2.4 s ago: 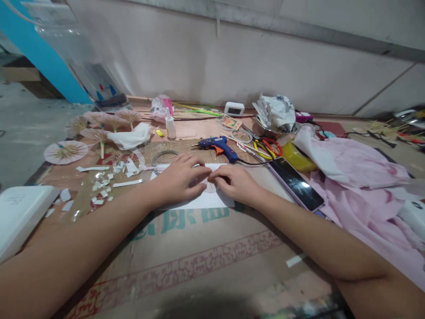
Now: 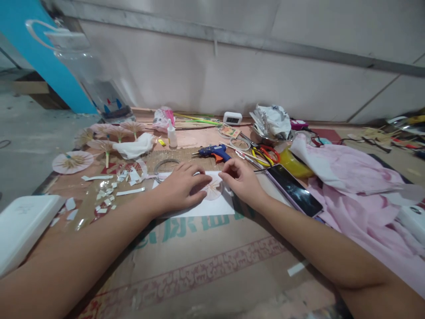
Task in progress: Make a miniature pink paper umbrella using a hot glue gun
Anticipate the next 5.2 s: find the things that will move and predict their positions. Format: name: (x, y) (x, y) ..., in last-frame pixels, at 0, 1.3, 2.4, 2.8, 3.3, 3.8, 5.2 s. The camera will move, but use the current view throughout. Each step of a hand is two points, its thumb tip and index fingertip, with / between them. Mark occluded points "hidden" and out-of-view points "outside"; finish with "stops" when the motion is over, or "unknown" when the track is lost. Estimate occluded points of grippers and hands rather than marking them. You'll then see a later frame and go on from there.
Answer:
blue hot glue gun: (216, 152) (216, 152) (216, 152) (216, 153) (236, 147) (246, 158) (232, 176)
left hand: (206, 193)/(212, 182) (206, 192)/(211, 182) (200, 183)/(204, 181) (202, 185)/(202, 183) (203, 185)/(196, 186) (204, 189)/(207, 182) (204, 189)/(208, 181)
right hand: (220, 175)/(223, 174) (221, 171)/(223, 178) (225, 158)/(227, 154) (220, 163)/(224, 152) (230, 163)/(237, 163) (240, 170)/(241, 171) (227, 188)/(240, 185)

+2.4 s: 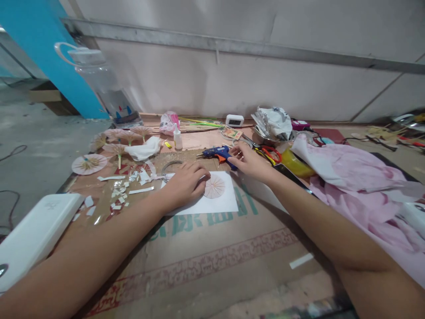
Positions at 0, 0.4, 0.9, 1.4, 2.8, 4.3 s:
blue hot glue gun: (220, 153) (219, 154) (238, 147) (247, 157) (234, 174) (234, 177)
right hand: (228, 158)/(229, 154) (223, 163)/(227, 153) (233, 162)/(239, 162) (242, 169)/(243, 170) (230, 186)/(242, 183) (230, 190)/(239, 186)

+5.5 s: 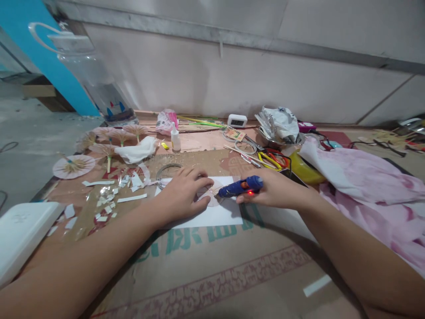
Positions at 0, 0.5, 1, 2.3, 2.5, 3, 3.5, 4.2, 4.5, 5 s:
blue hot glue gun: (241, 187) (241, 188) (243, 188) (245, 192) (246, 194) (263, 154) (230, 149) (220, 151) (220, 155) (221, 155)
left hand: (208, 197)/(213, 186) (209, 197)/(213, 186) (209, 197)/(213, 186) (210, 197)/(214, 186) (209, 198)/(213, 186) (209, 198)/(213, 186) (200, 178)/(202, 174) (181, 174)/(181, 178) (179, 172)/(179, 174) (172, 173)/(170, 178)
right hand: (235, 201)/(244, 196) (235, 202)/(241, 196) (237, 204)/(242, 197) (240, 208)/(244, 202) (240, 209)/(247, 202) (251, 159)/(248, 163) (222, 146)/(231, 151) (217, 155)/(229, 138) (222, 160)/(227, 143) (223, 177)/(219, 168)

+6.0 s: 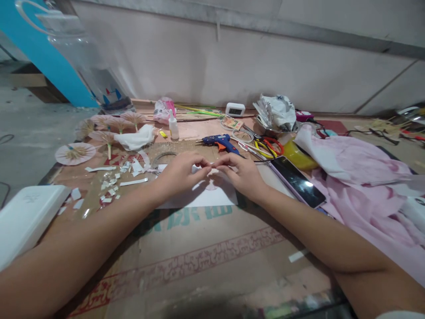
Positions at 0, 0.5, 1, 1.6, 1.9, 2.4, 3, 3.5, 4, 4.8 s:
thin bamboo rib stick: (214, 168) (214, 176) (214, 181) stops
left hand: (211, 168)/(209, 171) (209, 181)/(209, 170) stops
right hand: (217, 166)/(214, 167) (215, 169)/(217, 170) (213, 175)/(214, 178) (214, 177)/(214, 181) (213, 176)/(213, 181) (212, 177)/(212, 180) (212, 178)/(211, 181) (214, 169)/(215, 179) (213, 175)/(215, 186) (218, 164)/(218, 177)

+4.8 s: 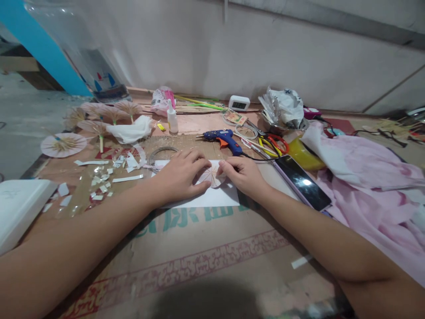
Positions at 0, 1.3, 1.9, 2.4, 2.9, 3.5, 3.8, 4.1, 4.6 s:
blue hot glue gun: (221, 137) (221, 137) (221, 137) (221, 137) (221, 137) (221, 138) (231, 127) (261, 140) (244, 167)
left hand: (211, 182)/(211, 169) (205, 179)/(212, 174) (203, 172)/(208, 167) (204, 176)/(208, 171) (203, 177)/(206, 174) (210, 184)/(199, 176) (200, 180)/(204, 175) (201, 180)/(205, 175) (204, 180)/(205, 171)
right hand: (220, 162)/(219, 176) (222, 160)/(229, 161) (219, 164)/(227, 174) (226, 165)/(232, 171) (248, 153)/(242, 144) (227, 149)/(229, 143) (236, 145)/(234, 137) (250, 146)/(249, 147) (237, 180)/(243, 176)

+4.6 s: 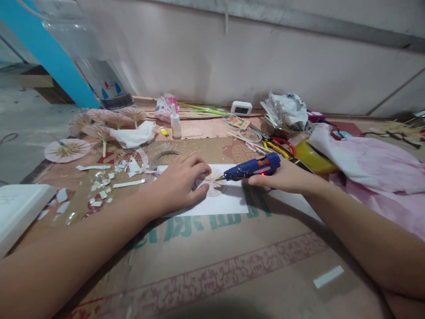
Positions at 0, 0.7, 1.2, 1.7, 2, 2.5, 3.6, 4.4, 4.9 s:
blue hot glue gun: (252, 168) (246, 173) (245, 178) (245, 180) (245, 180) (246, 178) (247, 179) (249, 180) (250, 181)
left hand: (208, 184)/(209, 175) (208, 183)/(214, 161) (208, 183)/(212, 169) (209, 184)/(213, 171) stops
right hand: (245, 183)/(250, 180) (238, 188)/(240, 184) (237, 191)/(247, 188) (238, 193)/(251, 189) (238, 192)/(252, 189) (237, 192)/(248, 190) (239, 194)/(243, 192) (241, 196)/(238, 191) (242, 198)/(238, 191)

